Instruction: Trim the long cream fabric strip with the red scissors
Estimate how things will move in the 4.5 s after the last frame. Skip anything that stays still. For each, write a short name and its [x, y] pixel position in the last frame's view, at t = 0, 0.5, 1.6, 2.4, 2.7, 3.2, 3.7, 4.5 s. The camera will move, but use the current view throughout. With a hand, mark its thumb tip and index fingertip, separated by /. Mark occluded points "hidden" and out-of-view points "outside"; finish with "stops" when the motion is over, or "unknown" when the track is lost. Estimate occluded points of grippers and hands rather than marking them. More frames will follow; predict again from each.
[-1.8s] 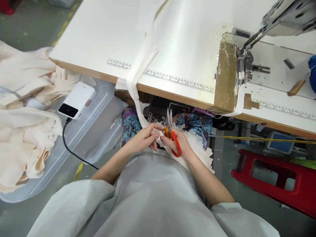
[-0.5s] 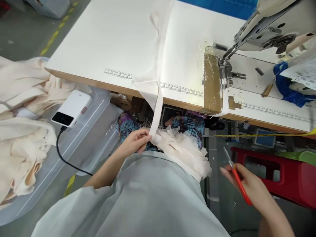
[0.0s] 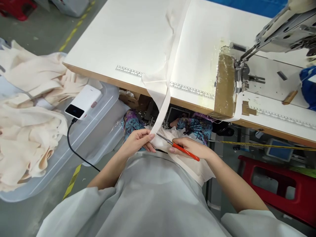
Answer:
red-handled scissors: [179, 147] [175, 145] [171, 144] [183, 146] [182, 145] [186, 145] [183, 144] [178, 143]
long cream fabric strip: [165, 80] [165, 82] [165, 83] [167, 73] [167, 71] [129, 65] [141, 66] [141, 69]
left hand: [157, 134]/[155, 140] [155, 133]/[153, 140] [155, 135]/[151, 141] [151, 129]/[151, 126] [158, 111]/[155, 108] [139, 131]/[141, 130] [162, 129]/[159, 133] [160, 127]/[157, 132]
right hand: [167, 152]/[182, 150] [164, 149]/[179, 147] [160, 145]/[174, 146] [173, 147]/[186, 148] [172, 145]/[184, 148] [175, 146]/[185, 149] [174, 147]/[187, 148] [169, 147]/[181, 148]

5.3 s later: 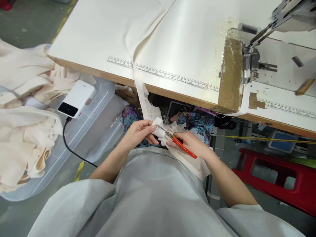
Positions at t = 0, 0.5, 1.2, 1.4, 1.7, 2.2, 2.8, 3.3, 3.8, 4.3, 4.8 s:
red-handled scissors: [177, 141] [173, 140] [171, 129] [173, 131] [175, 130] [179, 129] [182, 143] [266, 175] [214, 156] [175, 143] [169, 141]
long cream fabric strip: [135, 63] [135, 62] [134, 57] [135, 57] [134, 59] [134, 58] [140, 82] [142, 76] [171, 68] [169, 73] [166, 71]
left hand: [160, 125]/[157, 131] [160, 128]/[156, 133] [164, 126]/[159, 129] [164, 125]/[159, 130] [164, 125]/[160, 128] [164, 127]/[161, 128] [155, 40]/[157, 41] unknown
right hand: [166, 143]/[181, 144] [163, 141]/[176, 143] [159, 135]/[164, 132] [161, 135]/[163, 133] [160, 134]/[161, 130] [165, 130]/[168, 130] [171, 138]/[174, 140] [225, 159]/[220, 159] unknown

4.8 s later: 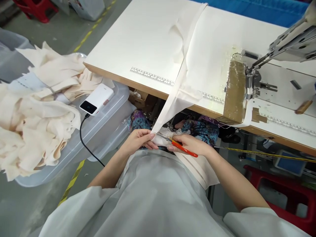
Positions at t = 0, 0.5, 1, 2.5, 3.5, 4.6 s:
red-handled scissors: [177, 144] [174, 144] [171, 143] [189, 147] [182, 145] [178, 144]
long cream fabric strip: [180, 82] [181, 81] [182, 81] hidden [157, 76] [157, 75]
right hand: [167, 149]/[180, 147] [165, 146]/[179, 147] [161, 144]/[173, 144] [178, 146]/[189, 150] [172, 148]/[183, 150] [169, 144]/[181, 148]

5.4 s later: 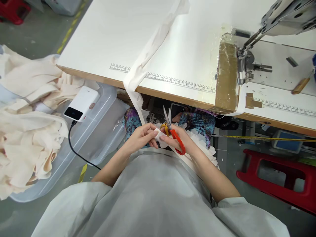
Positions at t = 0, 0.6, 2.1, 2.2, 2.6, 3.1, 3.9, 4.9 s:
red-handled scissors: [172, 133] [170, 136] hidden [225, 173] [178, 144] [174, 143] [170, 142] [183, 141]
long cream fabric strip: [139, 69] [137, 73] [183, 71] [183, 71] [184, 70] [183, 69] [182, 69] [184, 63]
left hand: [161, 131]/[159, 134] [159, 130]/[156, 134] [157, 131]/[156, 135] [158, 132]/[156, 137] [158, 134]/[156, 138] [155, 132]/[152, 137] [154, 132]/[150, 138] [161, 110]/[160, 110]

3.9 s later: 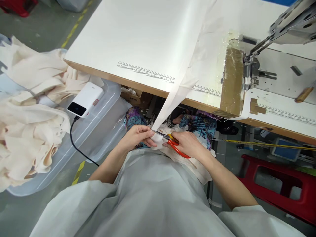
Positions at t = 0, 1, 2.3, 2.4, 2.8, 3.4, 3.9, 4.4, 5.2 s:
red-handled scissors: [172, 143] [185, 142] [178, 144] [178, 144] [176, 144] [175, 144] [176, 144] [175, 145] [174, 134]
long cream fabric strip: [190, 71] [191, 65] [160, 72] [159, 73] [159, 74] [158, 74] [159, 74] [159, 74] [161, 69]
left hand: [158, 132]/[153, 138] [166, 110]/[164, 110] [161, 131]/[157, 138] [161, 131]/[157, 137] [160, 130]/[156, 137] [160, 131]/[156, 137] [161, 131]/[157, 137] [161, 131]/[156, 139] [165, 133]/[162, 134]
right hand: [162, 143]/[176, 144] [174, 142]/[186, 146] [169, 149]/[181, 148] [168, 149]/[180, 149] [165, 147]/[179, 148] [166, 146]/[179, 147] [167, 147]/[180, 148] [165, 146]/[178, 148] [161, 139]/[166, 138]

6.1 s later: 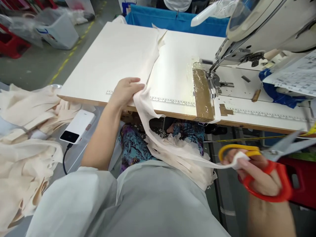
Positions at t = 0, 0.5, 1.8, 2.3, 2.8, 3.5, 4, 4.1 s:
red-handled scissors: [264, 165] [235, 184] [170, 156] [168, 155] [179, 154] [183, 154] [181, 155] [179, 155]
long cream fabric strip: [143, 99] [160, 97] [159, 98] [158, 99] [161, 92] [155, 97] [138, 98] [140, 98]
right hand: [239, 160]/[236, 162] [219, 180]/[227, 186] [160, 159]/[175, 158] [157, 157]/[171, 157] [168, 156]/[181, 155] [172, 156]/[182, 157] [170, 158]/[181, 159] [170, 159]/[182, 160]

